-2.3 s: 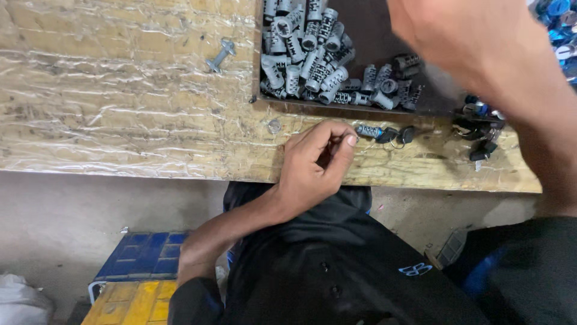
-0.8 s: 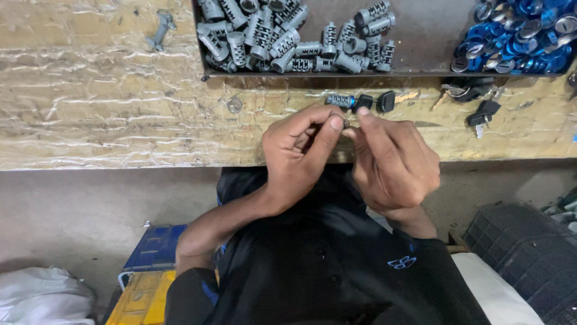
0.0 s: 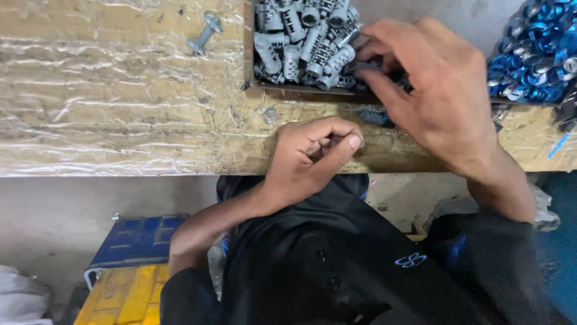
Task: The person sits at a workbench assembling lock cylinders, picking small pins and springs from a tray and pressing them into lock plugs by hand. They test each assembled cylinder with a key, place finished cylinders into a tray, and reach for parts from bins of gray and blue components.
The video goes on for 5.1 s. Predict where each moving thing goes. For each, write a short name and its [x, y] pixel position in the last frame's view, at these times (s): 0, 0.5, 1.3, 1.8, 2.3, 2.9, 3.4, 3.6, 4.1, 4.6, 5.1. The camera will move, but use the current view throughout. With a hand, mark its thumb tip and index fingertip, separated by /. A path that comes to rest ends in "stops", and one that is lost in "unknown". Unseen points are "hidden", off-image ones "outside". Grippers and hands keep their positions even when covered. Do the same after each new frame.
gray lock plug: hidden [450, 64] [375, 149] [369, 155] [361, 147] [350, 157] [355, 154] [360, 158] [369, 157] [345, 193] [350, 143]
blue lock cap: hidden hidden hidden hidden hidden hidden hidden hidden [377, 156] [366, 150] [355, 143]
left hand: [353, 142]/[357, 142] [351, 132]/[356, 142] [367, 140]/[363, 146] [364, 149]/[355, 152] [355, 144]/[350, 142] [349, 152]/[351, 145] [346, 152]/[356, 144] [354, 158]/[356, 152] [366, 160]/[364, 150] [357, 184]/[360, 175] [355, 148]/[358, 137]
right hand: [373, 79]/[380, 38] [446, 69]/[444, 55] [372, 147]/[391, 138] [365, 153]/[385, 149] [357, 154]/[379, 150] [425, 128]/[440, 116] [472, 43]/[476, 40] [482, 39]/[484, 38] [390, 151]/[399, 144] [343, 192]/[367, 177] [398, 131]/[404, 103]

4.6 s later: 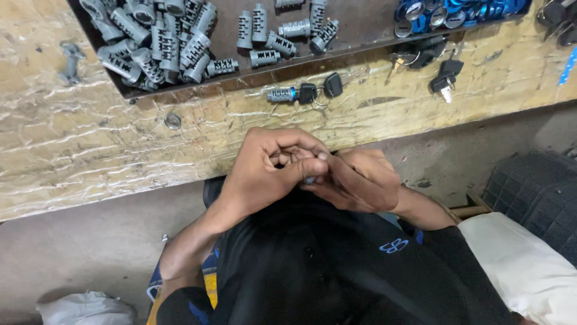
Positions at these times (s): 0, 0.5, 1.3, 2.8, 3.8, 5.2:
gray lock plug: [309, 180] [285, 126] [274, 124] hidden hidden hidden
blue lock cap: [303, 129] [291, 125] [281, 124] hidden hidden hidden
black keys on a ring with a lock cylinder: [307, 92] [307, 92] [305, 74] hidden hidden hidden
left hand: [319, 167]/[321, 158] [290, 131]/[294, 118] [283, 125]/[287, 111] [308, 129]/[318, 146] [307, 149]/[312, 158] [298, 114]/[296, 113]
right hand: [310, 179]/[325, 158] [339, 100]/[323, 68] [327, 95]/[329, 82] outside [316, 146]/[313, 147] unknown

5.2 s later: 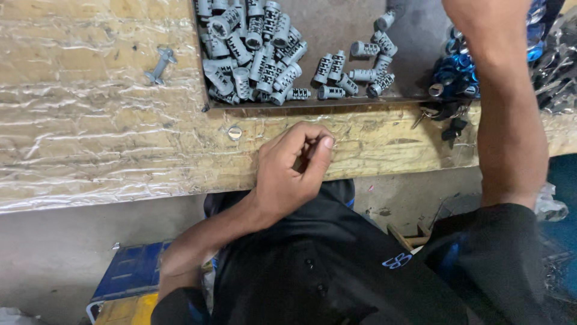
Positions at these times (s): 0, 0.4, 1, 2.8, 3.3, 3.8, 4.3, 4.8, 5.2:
gray lock plug: hidden hidden hidden hidden [385, 17] hidden hidden hidden [441, 12]
tiny metal shutter with spring: hidden [332, 146] [361, 146] hidden [335, 138] [343, 146] [333, 140] [326, 147] [324, 139]
left hand: [329, 142]/[327, 140] [326, 144]/[331, 145] [353, 145]/[348, 147] [342, 146]/[340, 142] [324, 135]/[329, 140] [331, 147]/[338, 141] [326, 141]/[330, 137] [320, 144]/[322, 147] [318, 136]/[323, 139]

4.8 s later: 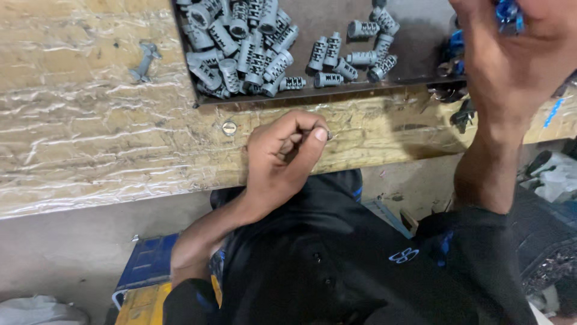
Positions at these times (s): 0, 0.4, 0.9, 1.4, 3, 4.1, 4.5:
gray lock plug: hidden outside [351, 139] [340, 136] [324, 133] [333, 193] [355, 162]
blue lock cap: hidden hidden hidden hidden hidden [328, 181] [343, 161]
left hand: [323, 133]/[325, 137] [319, 125]/[324, 128] [329, 131]/[332, 143] [333, 133]/[327, 131] [324, 134]/[320, 129] [319, 184]/[317, 164] [352, 162]/[352, 154]
right hand: [462, 7]/outside [445, 12]/outside [347, 139]/[363, 112] [339, 139]/[346, 120] unknown

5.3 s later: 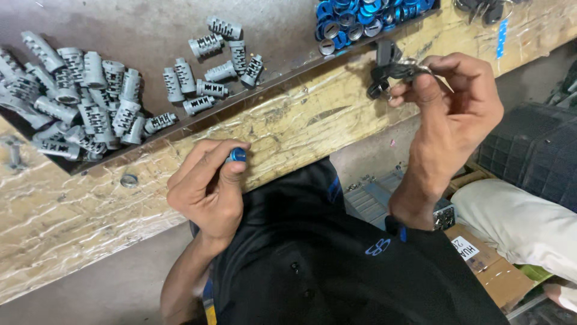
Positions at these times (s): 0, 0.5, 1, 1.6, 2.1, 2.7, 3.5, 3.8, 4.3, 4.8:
gray lock plug: [232, 158] [238, 164] [246, 156] [276, 158] [259, 158] [247, 159] [261, 157] [261, 155] [260, 160] [271, 160]
blue lock cap: [238, 154] [246, 163] [253, 154] [282, 156] [267, 157] [253, 159] [265, 157] [310, 127] [283, 111] [283, 111]
pair of black-headed keys on a ring: [410, 70] [346, 134] [282, 146] [278, 130] [280, 131] [323, 107] [314, 80] stops
left hand: [243, 152]/[239, 142] [248, 165]/[252, 150] [257, 158]/[258, 144] [280, 157]/[273, 146] [263, 158]/[269, 147] [240, 164]/[267, 153] [256, 158]/[271, 143] [252, 159]/[273, 145] [259, 166]/[257, 123] [274, 167]/[272, 144]
right hand: [421, 80]/[438, 70] [373, 121]/[378, 103] [290, 142]/[303, 134] [291, 120]/[294, 119] [291, 126]/[302, 118] [337, 107]/[347, 105] [259, 158]/[251, 139] [291, 130]/[294, 105] [290, 139]/[289, 123] [284, 158]/[280, 154]

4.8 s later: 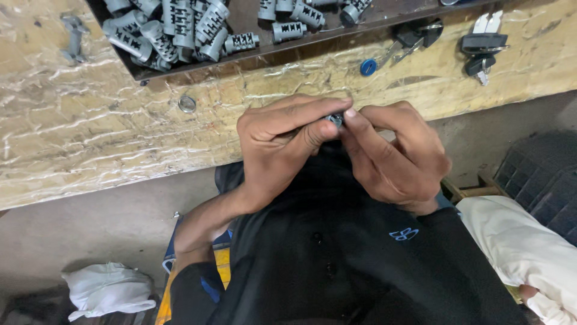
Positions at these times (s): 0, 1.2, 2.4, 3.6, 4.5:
gray lock plug: [334, 120] [299, 128] [312, 127] [325, 115] [318, 89]
blue lock cap: [368, 67] [374, 66] [333, 125] [332, 115] [334, 93]
pair of black-headed keys on a ring: [416, 35] [416, 35] [416, 35] [353, 100] [348, 81]
left hand: [336, 128]/[340, 103] [298, 115]/[298, 113] [323, 120]/[324, 116] [333, 114]/[335, 99] [336, 111]/[335, 83]
right hand: [345, 122]/[351, 115] [363, 74]/[378, 65] [344, 135]/[354, 113] [346, 112]/[361, 105] outside

